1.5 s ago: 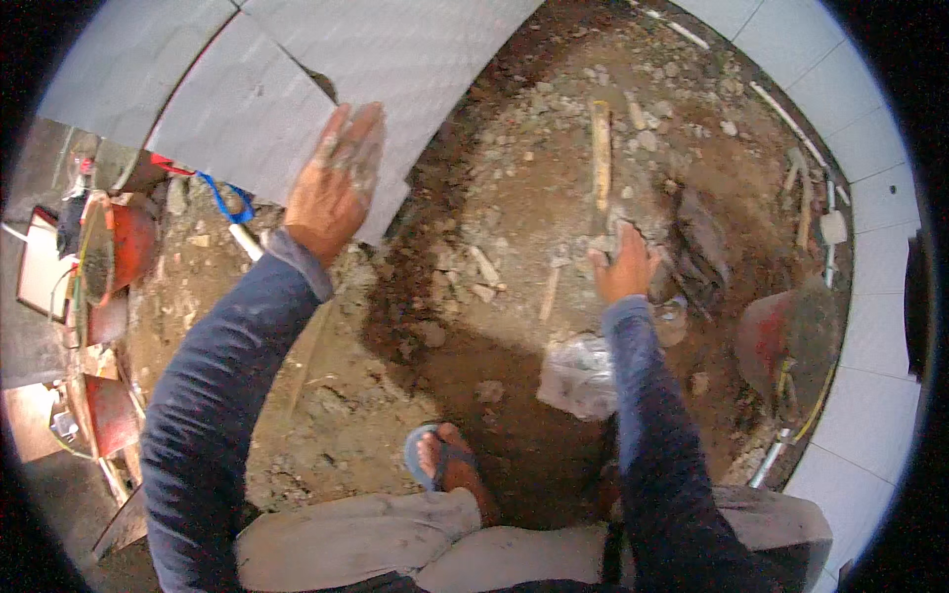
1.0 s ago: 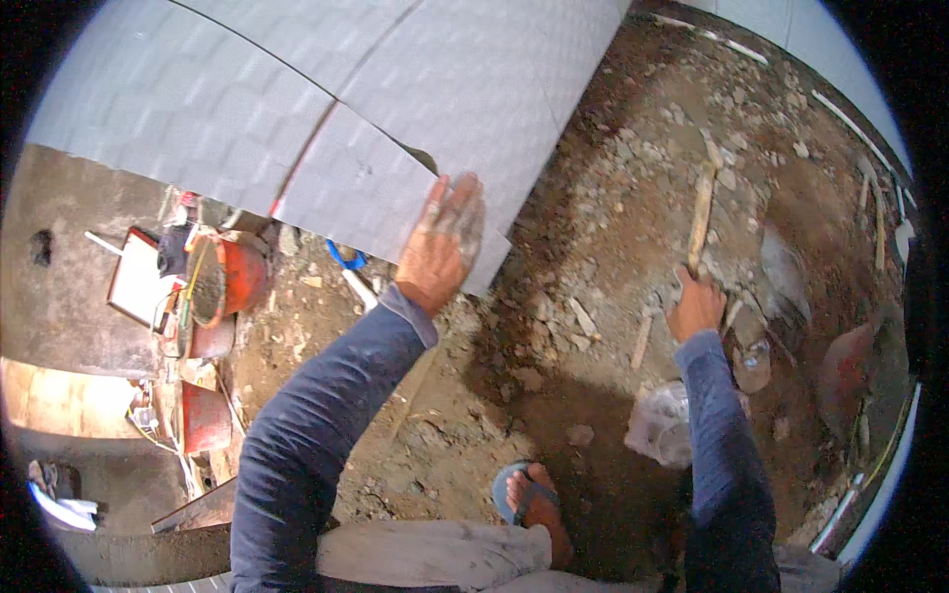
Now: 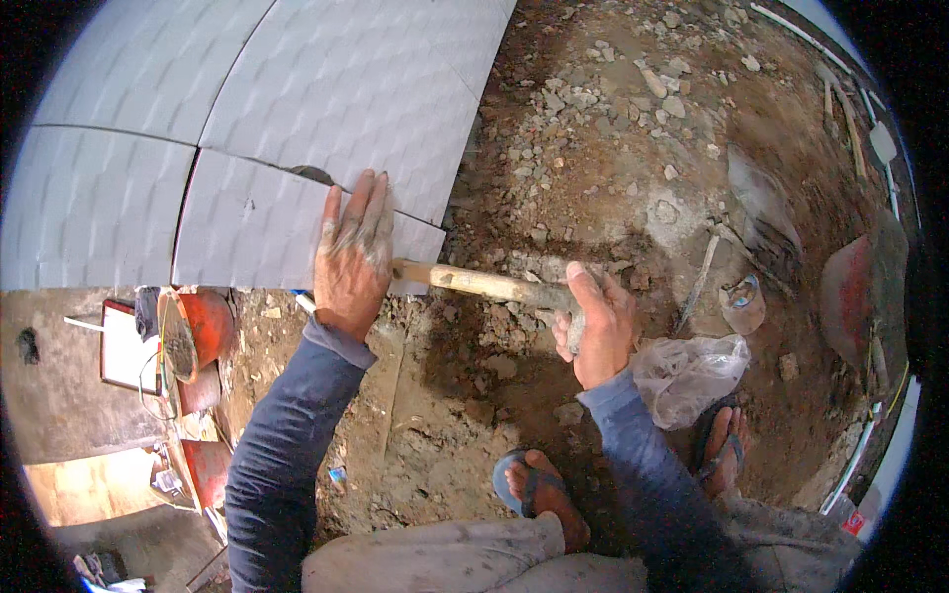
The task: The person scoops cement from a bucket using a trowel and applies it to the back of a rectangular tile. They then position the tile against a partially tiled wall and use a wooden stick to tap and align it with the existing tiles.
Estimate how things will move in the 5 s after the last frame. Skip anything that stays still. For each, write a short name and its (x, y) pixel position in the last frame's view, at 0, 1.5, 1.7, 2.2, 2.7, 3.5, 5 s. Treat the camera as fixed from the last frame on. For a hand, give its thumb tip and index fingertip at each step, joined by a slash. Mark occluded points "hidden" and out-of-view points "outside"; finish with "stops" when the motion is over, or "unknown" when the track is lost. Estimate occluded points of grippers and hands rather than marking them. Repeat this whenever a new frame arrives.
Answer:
hammer with wooden handle: (512, 291) (419, 215) (406, 232) (392, 230) (391, 223) (382, 225) (398, 255)
left hand: (379, 239)/(386, 192) (391, 238)/(386, 195) (391, 241)/(386, 196) (400, 243)/(390, 198) (395, 239)/(390, 195) (388, 266)/(398, 219) (390, 258)/(400, 208)
right hand: (590, 266)/(584, 280) (572, 224)/(571, 229) (546, 232)/(556, 234) (526, 248)/(543, 227) (528, 236)/(539, 230) (535, 241)/(545, 228) (546, 269)/(561, 273)

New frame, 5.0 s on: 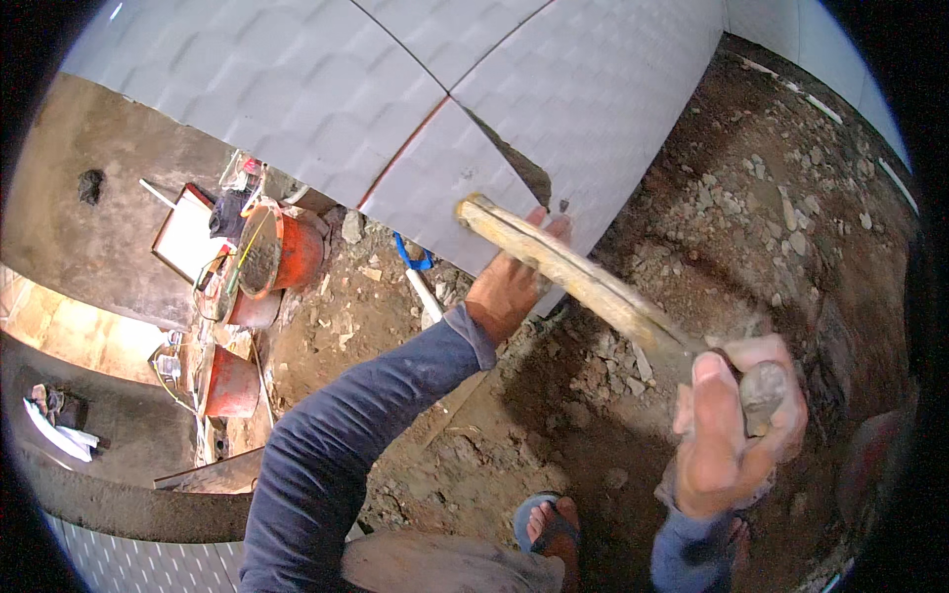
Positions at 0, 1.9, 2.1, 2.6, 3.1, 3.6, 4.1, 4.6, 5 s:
hammer with wooden handle: (611, 298) (640, 323) (645, 335) (640, 342) (642, 339) (634, 335) (613, 296) (634, 303) (624, 289)
left hand: (535, 281)/(563, 241) (516, 277)/(567, 234) (518, 276)/(566, 232) (528, 274)/(568, 239) (529, 273)/(561, 237) (522, 277)/(569, 240) (534, 286)/(566, 239) stops
right hand: (734, 362)/(731, 366) (696, 344)/(694, 357) (685, 357)/(686, 364) (687, 356)/(694, 359) (686, 357)/(687, 360) (677, 354)/(680, 362) (706, 352)/(709, 355) (712, 370)/(719, 372) (715, 358)/(724, 357)

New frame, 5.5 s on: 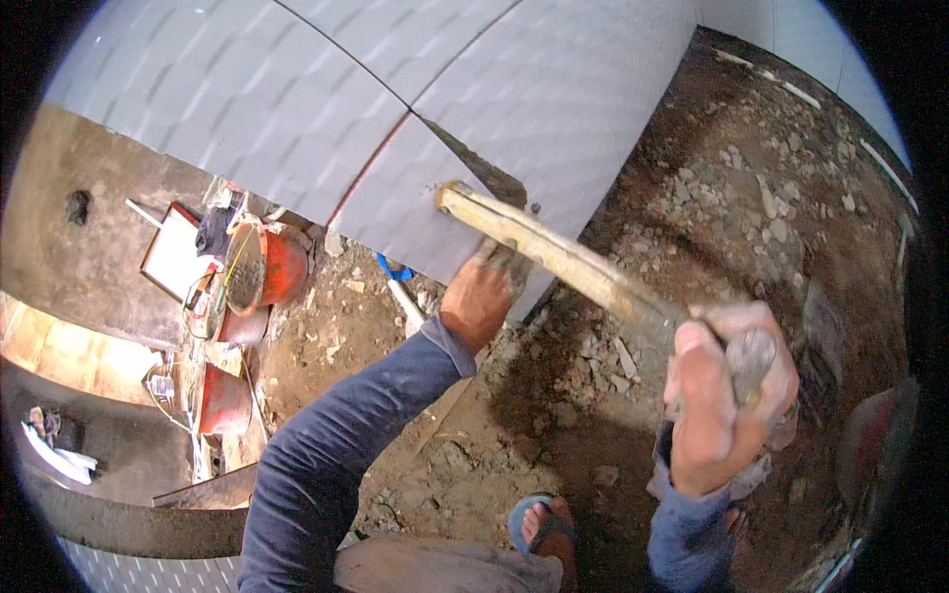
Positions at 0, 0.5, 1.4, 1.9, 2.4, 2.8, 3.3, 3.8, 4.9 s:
hammer with wooden handle: (590, 274) (601, 278) (612, 277) (598, 279) (596, 276) (577, 259) (661, 287) (625, 313) (643, 276)
right hand: (698, 332)/(705, 325) (695, 338)/(699, 335) (722, 359)/(731, 356) (710, 356)/(722, 356) (708, 356)/(717, 348) (685, 327)/(695, 324) (735, 324)/(735, 332) (674, 334)/(678, 340) (736, 337)/(740, 343)

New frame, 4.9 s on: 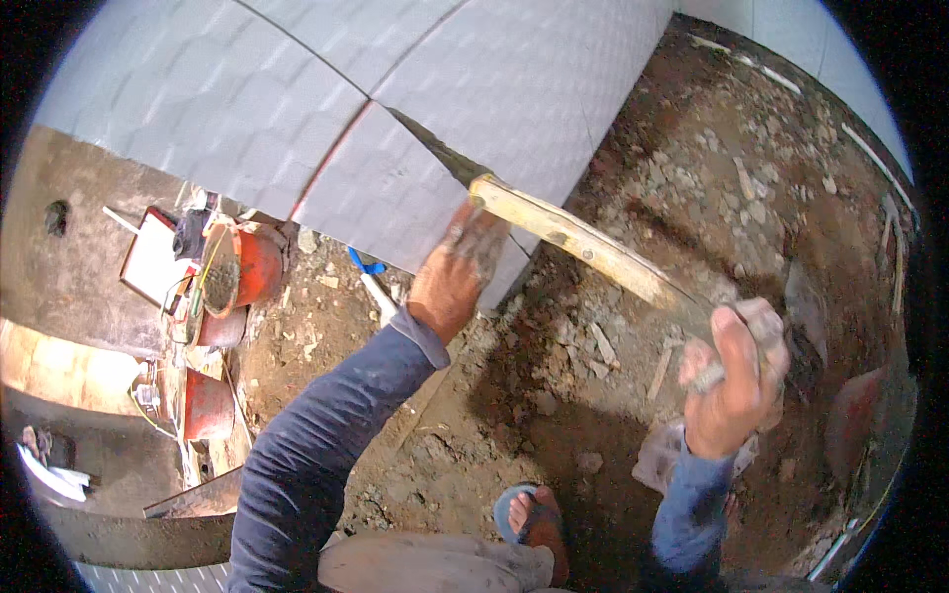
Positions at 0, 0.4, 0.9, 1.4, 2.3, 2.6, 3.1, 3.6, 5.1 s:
hammer with wooden handle: (611, 261) (542, 271) (620, 265) (610, 290) (564, 287) (574, 289) (585, 277) (561, 268) (560, 257)
left hand: (475, 274)/(498, 229) (473, 275)/(502, 226) (472, 270)/(498, 222) (456, 268)/(476, 211) (497, 277)/(511, 277) (495, 281)/(507, 272) (486, 283)/(494, 275) (493, 283)/(510, 275) (497, 282)/(511, 276)
right hand: (712, 320)/(716, 326) (653, 325)/(655, 326) (715, 317)/(716, 322) (687, 322)/(687, 340) (669, 321)/(671, 337) (654, 322)/(656, 337) (670, 312)/(670, 333) (666, 333)/(666, 339) (683, 344)/(689, 348)

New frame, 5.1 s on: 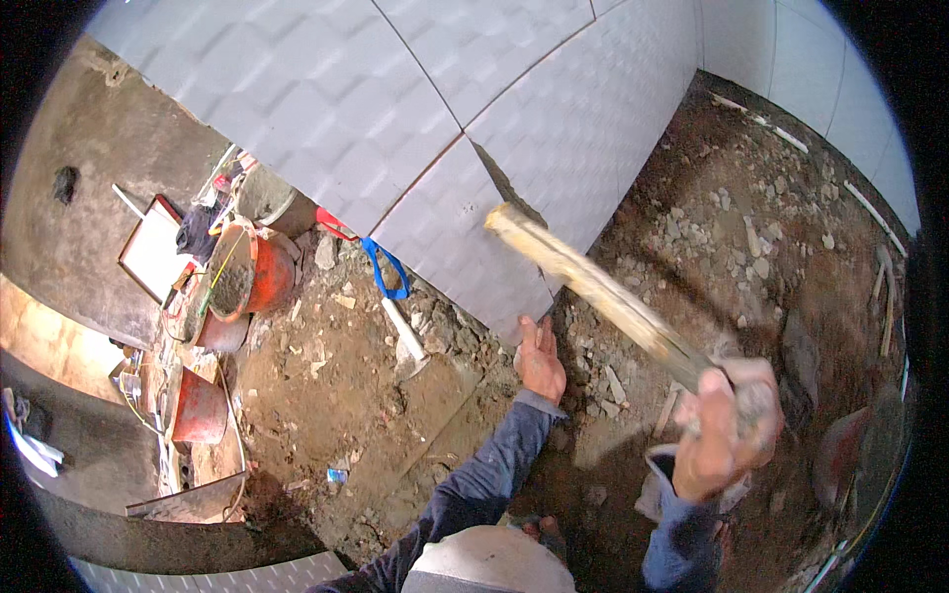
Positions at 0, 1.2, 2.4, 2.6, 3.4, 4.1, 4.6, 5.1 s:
hammer with wooden handle: (618, 305) (599, 289) (617, 330) (611, 320) (612, 326) (604, 325) (587, 313) (575, 328)
right hand: (716, 382)/(717, 386) (716, 362)/(714, 356) (695, 368)/(694, 382) (685, 357)/(688, 372) (682, 363)/(684, 375) (680, 366)/(686, 379) (683, 378)/(691, 374) (673, 405)/(685, 391)

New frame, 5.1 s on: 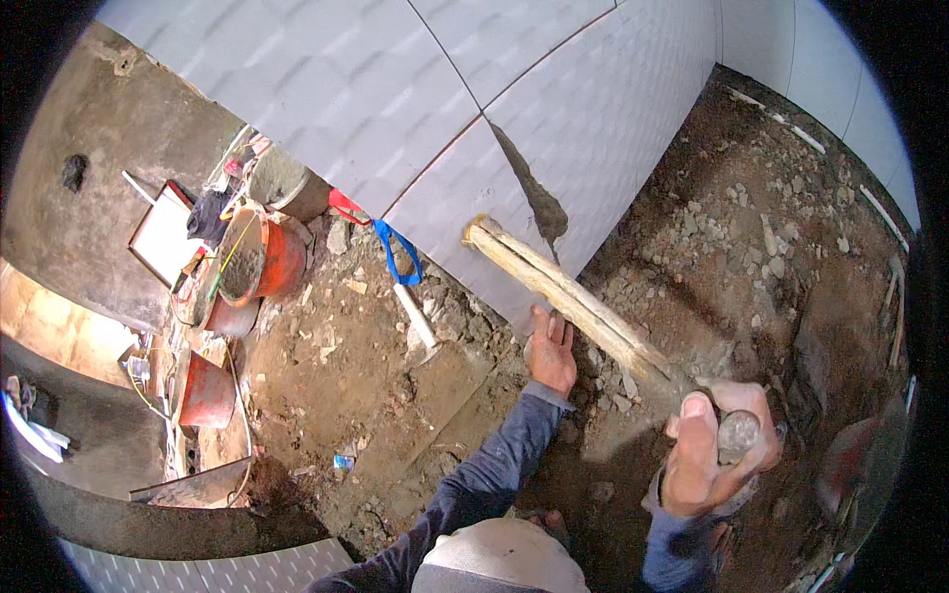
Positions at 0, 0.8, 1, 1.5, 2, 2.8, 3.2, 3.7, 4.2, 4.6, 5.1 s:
hammer with wooden handle: (596, 323) (621, 296) (615, 293) (619, 321) (622, 331) (627, 330) (630, 331) (634, 314) (643, 304) (624, 300) (627, 331)
right hand: (691, 408)/(703, 393) (724, 372)/(723, 365) (736, 375)/(729, 384) (715, 374)/(718, 392) (692, 370)/(695, 388) (706, 367)/(702, 379) (694, 380)/(699, 396) (717, 380)/(720, 392) (726, 372)/(726, 391) (725, 365)/(727, 380) (706, 372)/(707, 389)

